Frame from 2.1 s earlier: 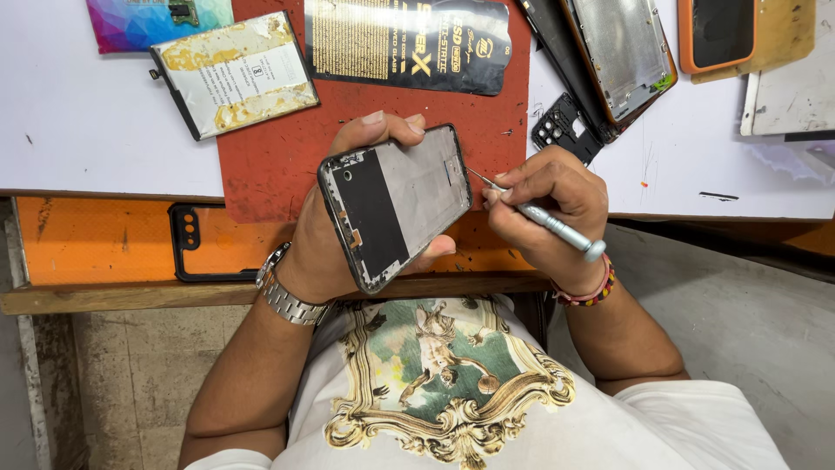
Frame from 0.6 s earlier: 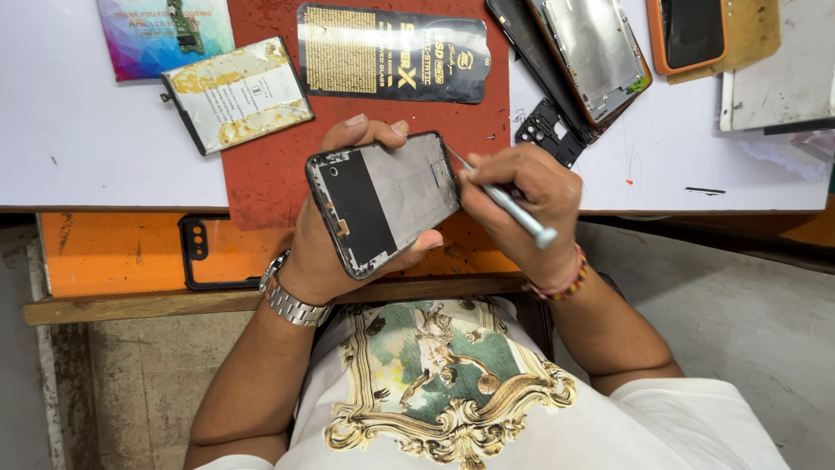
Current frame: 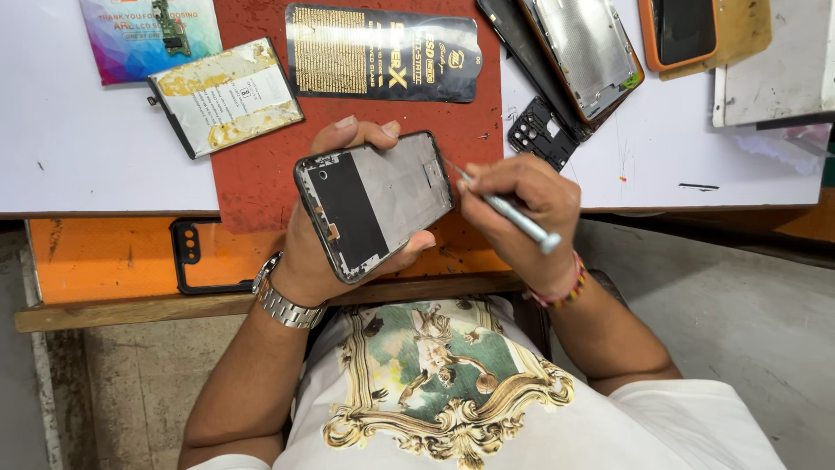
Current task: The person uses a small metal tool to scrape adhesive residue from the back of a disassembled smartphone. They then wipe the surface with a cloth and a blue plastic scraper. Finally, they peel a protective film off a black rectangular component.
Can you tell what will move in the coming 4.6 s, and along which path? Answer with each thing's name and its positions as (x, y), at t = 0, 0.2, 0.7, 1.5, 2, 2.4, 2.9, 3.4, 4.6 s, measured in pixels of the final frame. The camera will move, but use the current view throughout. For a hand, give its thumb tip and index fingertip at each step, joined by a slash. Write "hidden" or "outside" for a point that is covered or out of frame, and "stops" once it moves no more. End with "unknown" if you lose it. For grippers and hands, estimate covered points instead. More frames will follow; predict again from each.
disassembled smartphone frame: (378, 202) (378, 200) (357, 158) (346, 148) (361, 172) (367, 182) (361, 183) (359, 183) (368, 213)
small silver screwdriver: (502, 205) (495, 190) (503, 196) (504, 188) (522, 179) (525, 189) (522, 199) (521, 212) (510, 230)
left hand: (431, 247)/(355, 132) (435, 242)/(355, 130) (388, 195)/(318, 91) (380, 194)/(321, 76) (403, 235)/(351, 102) (407, 242)/(362, 109) (400, 242)/(355, 111) (399, 242)/(350, 112) (412, 256)/(373, 159)
right hand: (463, 189)/(477, 188) (459, 170)/(472, 171) (464, 182)/(480, 180) (470, 182)/(479, 175) (483, 183)/(498, 177) (489, 193)/(502, 190) (484, 205)/(498, 199) (482, 225)/(498, 221) (475, 239)/(491, 234)

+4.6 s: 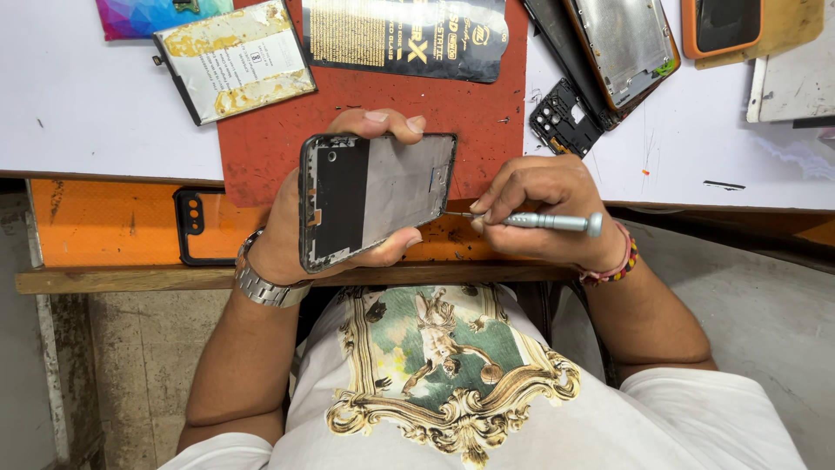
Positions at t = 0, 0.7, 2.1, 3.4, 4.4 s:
disassembled smartphone frame: (378, 193) (394, 222) (395, 240) (397, 236) (335, 219)
small silver screwdriver: (522, 219) (521, 236) (465, 229) (463, 199) (478, 172)
left hand: (420, 240)/(387, 137) (440, 247)/(408, 263) (418, 257)/(413, 270) (424, 257)/(410, 263) (396, 235)/(306, 219)
right hand: (485, 226)/(502, 222) (478, 220)/(499, 222) (423, 209)/(446, 208) (421, 180)/(443, 180) (434, 168)/(444, 160)

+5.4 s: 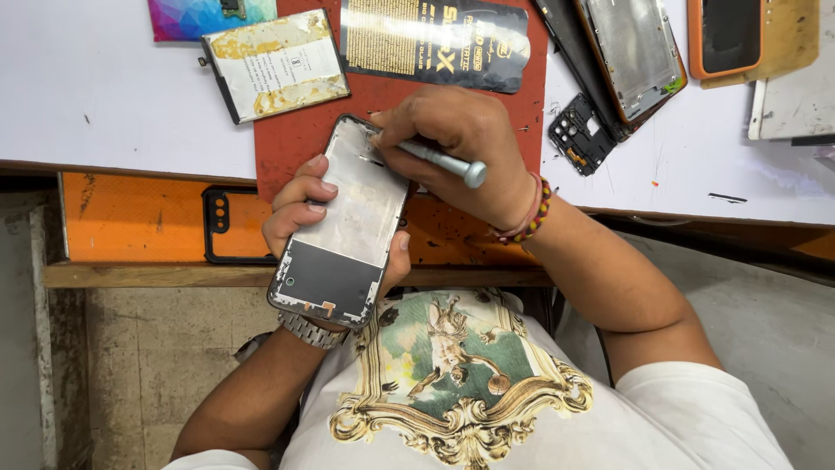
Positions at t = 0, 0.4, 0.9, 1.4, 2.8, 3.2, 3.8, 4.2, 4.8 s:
disassembled smartphone frame: (344, 219) (366, 245) (371, 229) (374, 224) (375, 219) (375, 225) (373, 225) (360, 218) (338, 198)
small silver screwdriver: (420, 150) (516, 184) (512, 188) (511, 187) (496, 164) (521, 192) (497, 221) (488, 206) (503, 192)
left hand: (403, 235)/(320, 213) (419, 276)/(359, 209) (422, 265)/(383, 169) (430, 259)/(389, 169) (429, 253)/(386, 164) (427, 261)/(391, 165) (428, 260)/(383, 169) (413, 251)/(369, 166) (383, 241)/(349, 144)
right hand: (389, 158)/(396, 144) (467, 184)/(481, 178) (462, 192)/(480, 187) (462, 187)/(482, 182) (466, 147)/(480, 141) (487, 179)/(495, 176) (455, 200)/(482, 209) (449, 188)/(471, 189) (461, 180)/(488, 184)

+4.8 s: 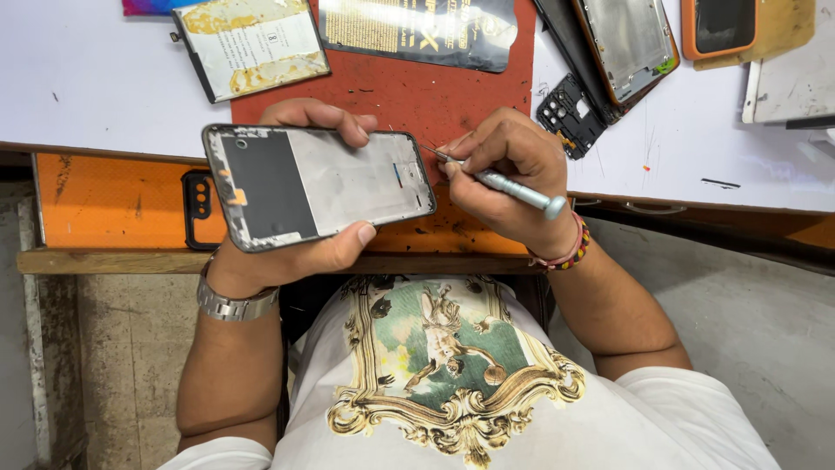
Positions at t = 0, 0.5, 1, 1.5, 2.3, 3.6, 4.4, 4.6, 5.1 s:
disassembled smartphone frame: (322, 183) (329, 190) (308, 146) (298, 126) (299, 130) (334, 156) (343, 155) (342, 155) (349, 175)
small silver screwdriver: (493, 179) (485, 180) (472, 178) (483, 172) (457, 172) (407, 155) (403, 127) (410, 118) (424, 125)
left hand: (370, 227)/(332, 127) (380, 234)/(341, 133) (339, 188)/(310, 72) (316, 127)/(264, 51) (314, 133)/(294, 53) (354, 161)/(350, 106) (362, 168)/(363, 152) (361, 171)/(364, 154) (365, 190)/(371, 153)
right hand: (451, 166)/(478, 171) (442, 168)/(465, 170) (426, 164)/(455, 165) (437, 164)/(462, 164) (410, 166)/(434, 163) (360, 139)/(383, 137) (345, 105)/(372, 111) (346, 94)/(376, 99) (372, 108)/(401, 117)

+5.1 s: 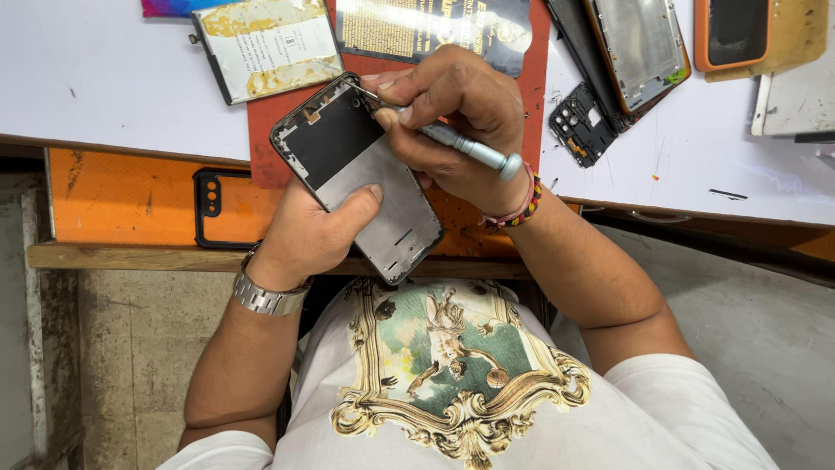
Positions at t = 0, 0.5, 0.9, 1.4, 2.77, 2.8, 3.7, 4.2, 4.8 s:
disassembled smartphone frame: (357, 176) (360, 179) (374, 189) (377, 193) (376, 188) (376, 188) (401, 194) (408, 196) (391, 199)
small silver screwdriver: (436, 129) (440, 135) (471, 129) (484, 121) (460, 154) (460, 155) (462, 134) (467, 140) (489, 146)
left hand: (373, 192)/(380, 155) (374, 192)/(383, 148) (379, 194)/(407, 158) (377, 186)/(411, 182) (376, 183)/(412, 167) (376, 183)/(413, 162) (408, 196)/(410, 157) (416, 205)/(412, 110) (396, 192)/(406, 173)
right hand: (383, 111)/(413, 121) (388, 111)/(418, 121) (429, 112)/(452, 122) (438, 107)/(461, 118) (422, 121)/(445, 130) (422, 120)/(446, 127) (417, 105)/(430, 103) (429, 109)/(435, 106) (454, 133)/(458, 133)

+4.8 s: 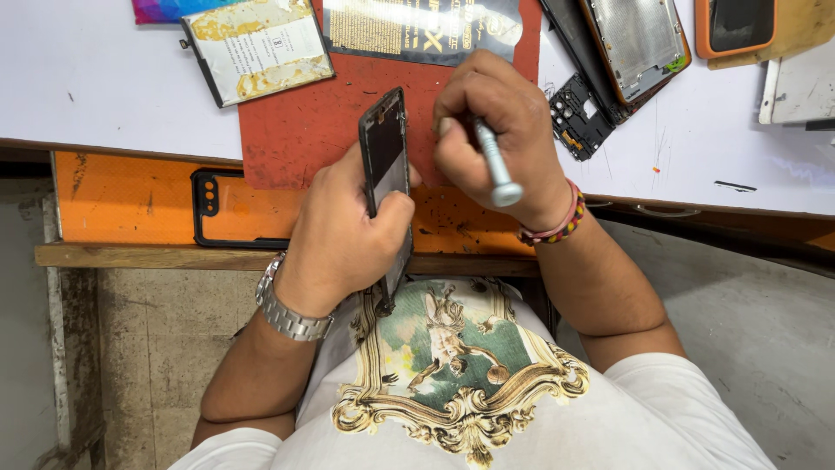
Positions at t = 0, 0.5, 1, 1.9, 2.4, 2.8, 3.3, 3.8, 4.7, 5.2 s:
disassembled smartphone frame: (388, 196) (365, 188) (366, 188) (376, 191) (373, 185) (368, 185) (322, 143) stops
small silver screwdriver: (485, 141) (488, 127) (455, 150) (479, 185) (485, 184) (500, 204) (491, 207) (486, 209) (474, 215) (464, 198)
left hand: (393, 189)/(403, 170) (364, 185)/(401, 126) (369, 182)/(406, 165) (378, 187)/(416, 175) (376, 181)/(411, 138) (373, 182)/(399, 113) (334, 153)/(322, 81) (336, 147)/(328, 80) (337, 141)/(337, 71) (341, 144)/(338, 74)
right hand: (449, 128)/(454, 129) (449, 113)/(461, 117) (413, 131)/(439, 133) (433, 177)/(458, 175) (436, 178)/(459, 178) (453, 196)/(475, 196) (444, 195)/(469, 196) (441, 199)/(466, 200) (433, 200)/(450, 202) (418, 187)/(436, 185)

